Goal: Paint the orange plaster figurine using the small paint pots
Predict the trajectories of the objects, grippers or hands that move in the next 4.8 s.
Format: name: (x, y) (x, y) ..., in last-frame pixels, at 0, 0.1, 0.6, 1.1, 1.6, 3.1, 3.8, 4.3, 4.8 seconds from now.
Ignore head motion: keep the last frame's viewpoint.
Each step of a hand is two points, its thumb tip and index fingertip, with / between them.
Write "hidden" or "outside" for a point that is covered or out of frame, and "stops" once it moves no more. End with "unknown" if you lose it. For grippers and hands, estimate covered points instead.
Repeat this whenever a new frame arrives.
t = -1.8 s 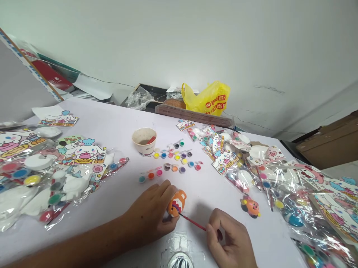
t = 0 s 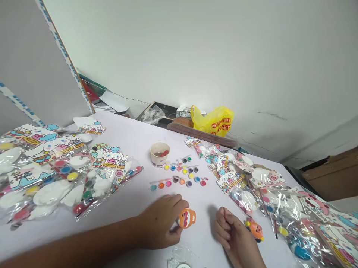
orange plaster figurine with a toothy mouth: (186, 219) (186, 220) (187, 220) (187, 220) (187, 220) (183, 207) stops
thin red paintbrush: (225, 214) (221, 206) (204, 167) (203, 168) (203, 168) (196, 225) stops
left hand: (175, 230)/(185, 220) (174, 229)/(184, 220) (175, 231)/(183, 222) (175, 233)/(184, 222) (175, 230)/(182, 223) (179, 218)/(176, 208) stops
right hand: (222, 211)/(225, 225) (223, 200)/(223, 217) (205, 165)/(205, 172) (203, 165)/(202, 172) (203, 165)/(203, 173) (198, 228)/(201, 242) (199, 227)/(204, 243) (197, 227)/(200, 242) (196, 228)/(199, 243)

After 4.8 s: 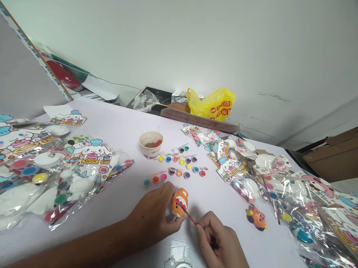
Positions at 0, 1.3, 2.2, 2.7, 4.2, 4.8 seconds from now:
orange plaster figurine with a toothy mouth: (180, 203) (181, 202) (181, 202) (181, 203) (182, 202) (186, 227)
thin red paintbrush: (195, 223) (198, 224) (198, 225) (199, 224) (207, 219) (207, 220)
left hand: (176, 213)/(173, 206) (176, 212)/(175, 205) (175, 211)/(176, 205) (176, 212)/(176, 204) (176, 214)/(178, 205) (169, 237)/(187, 225)
right hand: (196, 225)/(199, 240) (200, 225)/(202, 239) (201, 225)/(202, 239) (201, 225)/(203, 238) (208, 217)/(209, 231) (216, 219)/(209, 227)

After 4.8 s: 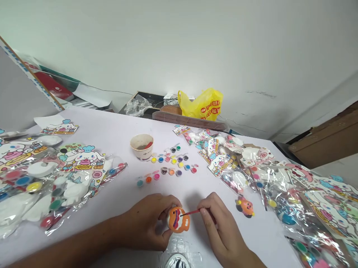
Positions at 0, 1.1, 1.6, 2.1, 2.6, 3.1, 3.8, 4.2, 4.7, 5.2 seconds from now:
orange plaster figurine with a toothy mouth: (178, 220) (174, 229) (174, 231) (174, 232) (174, 232) stops
thin red paintbrush: (196, 211) (190, 218) (189, 217) (189, 219) (189, 220) (188, 224) (187, 217) (187, 216) (187, 220) (187, 232)
left hand: (162, 231)/(178, 219) (164, 240)/(176, 227) (164, 243)/(175, 229) (163, 245)/(175, 229) (164, 244)/(175, 229) stops
right hand: (204, 210)/(198, 218) (199, 216)/(192, 223) (199, 220)/(189, 219) (200, 224)/(189, 221) (201, 226)/(190, 224) (200, 227)/(188, 227) (199, 222)/(187, 219) (198, 222)/(187, 218) (199, 224)/(189, 223) (199, 233)/(187, 235)

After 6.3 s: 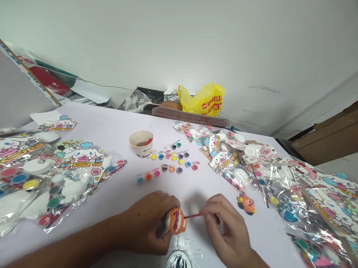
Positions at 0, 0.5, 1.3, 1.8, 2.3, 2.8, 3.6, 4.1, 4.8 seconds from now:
orange plaster figurine with a toothy mouth: (176, 221) (173, 197) (172, 196) (172, 198) (172, 198) (173, 199) stops
thin red paintbrush: (198, 215) (203, 191) (201, 184) (201, 186) (200, 185) (203, 186) (197, 176) (147, 133) (138, 139)
left hand: (163, 233)/(177, 219) (164, 206)/(173, 194) (160, 208)/(173, 190) (160, 210)/(172, 193) (160, 209)/(172, 196) (162, 209)/(170, 199) (163, 215)/(169, 201) (167, 215)/(170, 199) (171, 214)/(170, 199)
right hand: (206, 214)/(198, 216) (209, 190)/(201, 191) (205, 179)/(198, 187) (205, 181)/(198, 189) (202, 181)/(197, 189) (206, 180)/(207, 193) (205, 170)/(207, 187) (150, 131)/(152, 134) (140, 136)/(142, 142)

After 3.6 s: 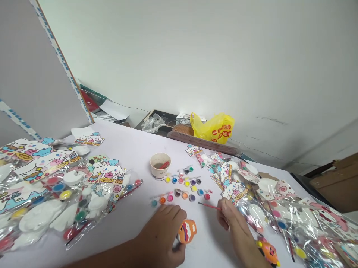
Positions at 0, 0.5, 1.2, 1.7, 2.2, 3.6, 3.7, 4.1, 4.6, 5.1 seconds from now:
orange plaster figurine with a toothy mouth: (187, 232) (188, 232) (188, 232) (187, 232) (187, 232) (187, 232) (187, 232) (187, 233) (189, 247) (189, 246)
thin red paintbrush: (213, 207) (169, 157) (158, 161) (159, 161) (160, 156) (182, 166) (185, 169) (191, 173) (195, 189) (213, 185)
left hand: (176, 248)/(183, 231) (180, 249)/(183, 230) (183, 249)/(183, 229) (179, 248)/(183, 231) (180, 247)/(182, 232) (177, 247)/(183, 233) (177, 248)/(183, 232) (177, 248)/(182, 234) (180, 264)/(183, 249) (179, 262)/(183, 248)
right hand: (223, 202)/(224, 221) (172, 155)/(173, 158) (160, 158)/(161, 164) (160, 160)/(160, 164) (165, 151)/(169, 159) (188, 164)/(189, 168) (190, 167)/(193, 172) (196, 168)/(202, 178) (201, 183)/(202, 196) (220, 180)/(224, 190)

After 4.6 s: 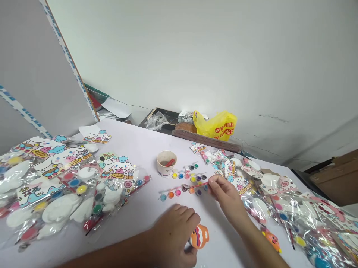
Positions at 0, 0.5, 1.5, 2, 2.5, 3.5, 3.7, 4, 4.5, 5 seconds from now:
thin red paintbrush: (202, 184) (219, 181) (195, 169) (195, 172) (197, 172) (203, 167) (213, 175) (209, 177) (219, 182) (199, 163)
left hand: (190, 252)/(192, 238) (189, 249)/(193, 237) (190, 249)/(194, 235) (189, 249)/(194, 238) (189, 248)/(194, 237) (186, 245)/(197, 234) (187, 244)/(196, 236) (187, 245)/(195, 238) (190, 243)/(198, 228) (187, 247)/(196, 234)
right hand: (209, 178)/(209, 190) (226, 175)/(230, 185) (200, 166)/(203, 173) (200, 169)/(201, 174) (202, 168)/(203, 174) (210, 166)/(212, 173) (218, 168)/(229, 183) (217, 174)/(221, 182) (224, 177)/(231, 186) (205, 161)/(207, 167)

